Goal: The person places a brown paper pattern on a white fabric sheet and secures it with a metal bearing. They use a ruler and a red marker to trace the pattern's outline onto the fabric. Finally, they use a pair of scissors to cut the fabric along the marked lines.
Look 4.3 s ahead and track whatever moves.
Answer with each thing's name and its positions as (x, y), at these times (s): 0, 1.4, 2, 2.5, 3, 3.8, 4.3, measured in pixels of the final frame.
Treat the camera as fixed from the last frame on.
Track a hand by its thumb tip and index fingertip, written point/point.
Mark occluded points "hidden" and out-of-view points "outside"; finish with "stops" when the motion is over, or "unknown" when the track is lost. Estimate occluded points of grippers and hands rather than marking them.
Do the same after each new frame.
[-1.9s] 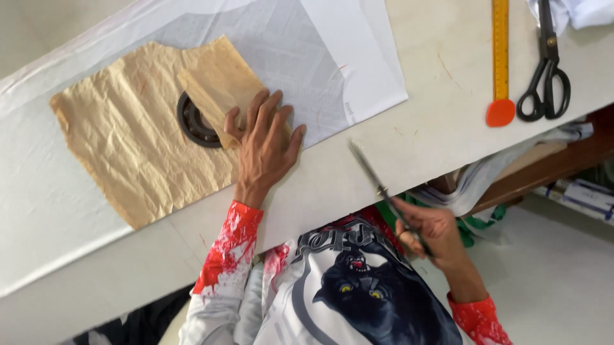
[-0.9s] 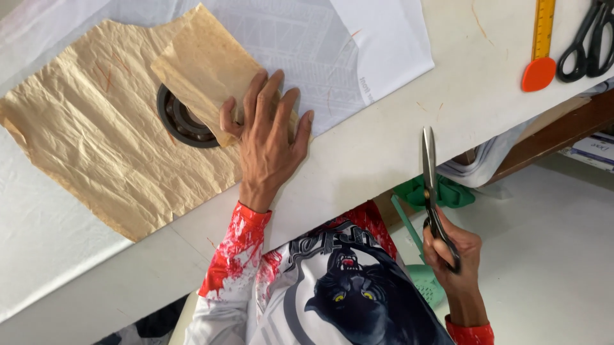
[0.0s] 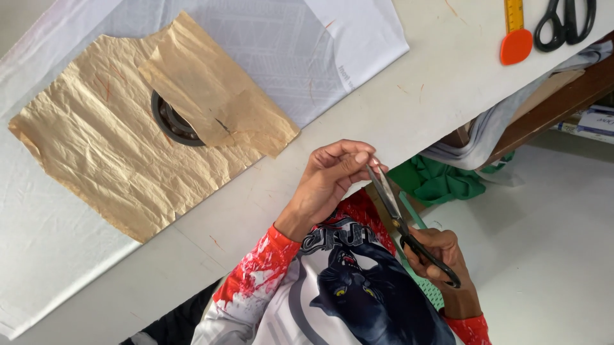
black tailor scissors with brass pivot: (402, 227) (362, 174) (360, 169) (355, 164) (356, 165) (346, 159) (335, 157)
left hand: (364, 159)/(373, 153) (293, 129)/(296, 123) (292, 114)/(290, 110) (301, 109)/(297, 105) (303, 110)/(300, 104) (304, 102)/(301, 101) (302, 101)/(300, 99)
right hand: (430, 272)/(410, 233) (373, 214)/(372, 181) (371, 209)/(368, 177) (364, 206)/(364, 172) (364, 207)/(364, 168) (351, 204)/(358, 167) (335, 199)/(345, 166)

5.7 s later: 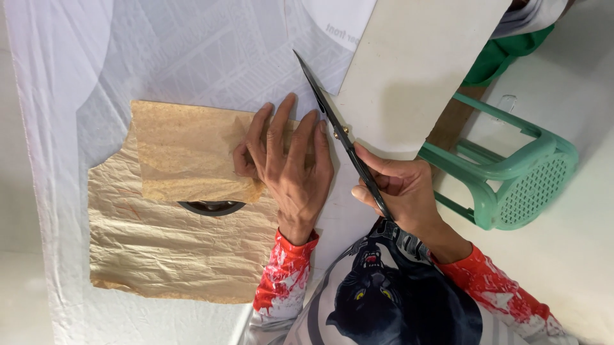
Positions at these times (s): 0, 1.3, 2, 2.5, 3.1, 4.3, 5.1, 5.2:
black tailor scissors with brass pivot: (342, 136) (317, 119) (306, 104) (300, 94) (301, 88) (443, 53) (448, 3) outside
brown paper pattern: (184, 206) (184, 206) (184, 206) (184, 206) (184, 206) (197, 225) (203, 202) (204, 201)
left hand: (315, 120)/(316, 115) (286, 158)/(294, 119) (286, 184)/(272, 116) (276, 188)/(264, 118) (285, 193)/(271, 118) (188, 199)/(199, 219) (256, 20)/(199, 18) (253, 20)/(192, 13)
right hand: (353, 189)/(353, 145) (322, 177)/(326, 133) (309, 166)/(316, 125) (300, 150)/(307, 108) (292, 143)/(304, 106) (505, 94)/(467, 46) (514, 7)/outside (512, 3)/outside

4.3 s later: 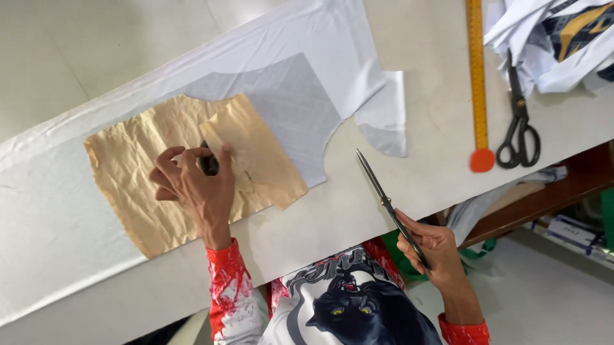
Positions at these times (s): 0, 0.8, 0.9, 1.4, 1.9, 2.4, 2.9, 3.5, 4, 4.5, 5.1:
black tailor scissors with brass pivot: (388, 204) (403, 187) (404, 185) (392, 171) (384, 165) (381, 161) (377, 156) (386, 162) (377, 155) (411, 182) (377, 157)
brown paper pattern: (182, 172) (210, 161) stops
left hand: (225, 148)/(214, 162) (328, 117)/(309, 97) (326, 116)/(308, 93) (325, 116)/(307, 82) (321, 107)/(306, 78) (323, 105)/(306, 78) (322, 104)/(307, 76) (324, 106)/(306, 77) (324, 104)/(306, 75) (323, 103)/(311, 81) (323, 101)/(313, 80)
right hand: (400, 246)/(399, 211) (426, 212)/(412, 191) (426, 209)/(411, 189) (417, 196)/(400, 175) (400, 198)/(393, 167) (394, 195)/(390, 163) (390, 190)/(386, 157) (405, 191)/(394, 164) (390, 189)/(387, 155) (428, 221)/(425, 185) (387, 191)/(386, 158)

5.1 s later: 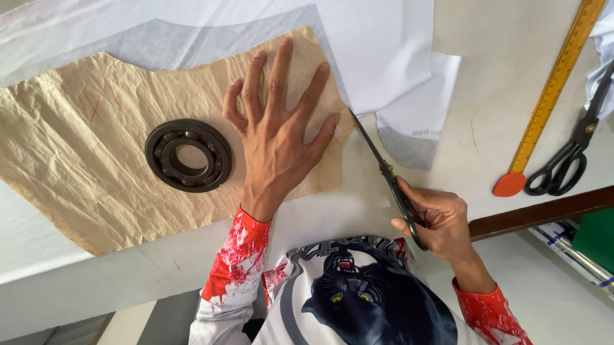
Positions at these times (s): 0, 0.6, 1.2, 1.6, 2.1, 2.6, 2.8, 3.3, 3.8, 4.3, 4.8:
black tailor scissors with brass pivot: (389, 173) (387, 173) (384, 166) (382, 164) (416, 186) (395, 174) (391, 166) (377, 159) (370, 148) (368, 139) (365, 128)
left hand: (335, 107)/(325, 67) (332, 96)/(327, 67) (336, 94)/(327, 66) (335, 94)/(326, 64) (335, 93)/(325, 64) (322, 96)/(326, 64) (311, 94)/(323, 62) (314, 91)/(322, 63) (318, 88)/(324, 60) (321, 86)/(317, 56) (321, 86)/(319, 54)
right hand: (392, 220)/(399, 178) (387, 219)/(398, 174) (384, 213)/(396, 167) (381, 213)/(394, 166) (421, 237)/(429, 196) (421, 219)/(408, 180) (409, 211)/(399, 169) (381, 211)/(387, 167) (369, 201)/(383, 156) (364, 192)/(379, 144) (361, 184)/(376, 134)

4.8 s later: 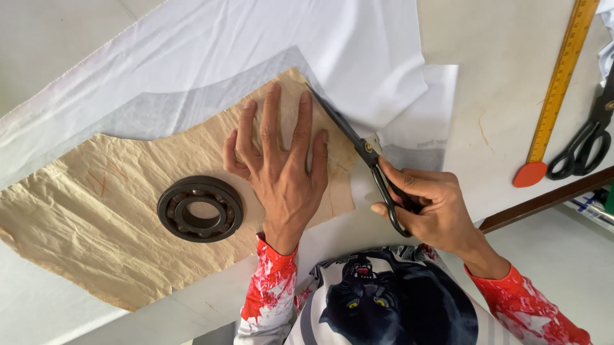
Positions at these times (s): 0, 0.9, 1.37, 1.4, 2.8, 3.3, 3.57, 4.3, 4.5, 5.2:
black tailor scissors with brass pivot: (369, 153) (360, 140) (389, 163) (402, 172) (535, 64) stops
black tailor scissors: (602, 112) (602, 112) (602, 112) (602, 112) (597, 114) (601, 140) (529, 226) (413, 180) (387, 146) (362, 138)
left hand: (317, 127)/(309, 97) (316, 126)/(307, 97) (331, 128)/(315, 97) (335, 129)/(317, 96) (342, 151)/(334, 122) (327, 160)/(303, 131) (315, 160)/(296, 130) (307, 145)/(286, 112) (306, 141)/(287, 108) (303, 137)/(285, 102)
right hand: (375, 210)/(381, 159) (368, 199)/(372, 147) (408, 222)/(396, 171) (421, 229)/(403, 179) (571, 173)/(601, 159) (585, 205)/outside (535, 251)/(529, 217) (441, 226)/(425, 188) (418, 192)/(399, 153) (380, 190)/(371, 147)

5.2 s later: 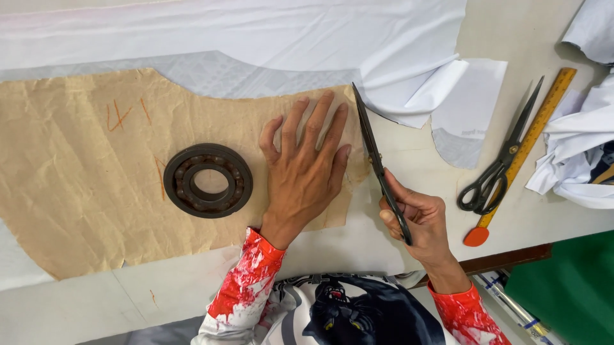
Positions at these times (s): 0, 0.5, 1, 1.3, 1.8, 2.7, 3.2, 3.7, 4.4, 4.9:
black tailor scissors: (377, 166) (377, 167) (373, 160) (369, 159) (420, 153) (432, 102) (439, 83) (426, 78) (391, 87) (364, 91)
left hand: (344, 144)/(345, 109) (340, 144)/(343, 109) (340, 142)/(342, 112) (337, 139)/(340, 111) (336, 145)/(336, 120) (328, 138)/(336, 121) (326, 139)/(333, 122) (321, 137)/(329, 122) (324, 138)/(332, 123) (317, 141)/(329, 124)
right hand: (382, 214)/(385, 175) (387, 215)/(388, 176) (376, 209)/(386, 167) (372, 210)/(381, 167) (456, 197)/(438, 155) (481, 142)/(451, 95) (499, 114)/(456, 73) (485, 109)/(435, 68) (446, 121)/(403, 80) (422, 129)/(378, 87)

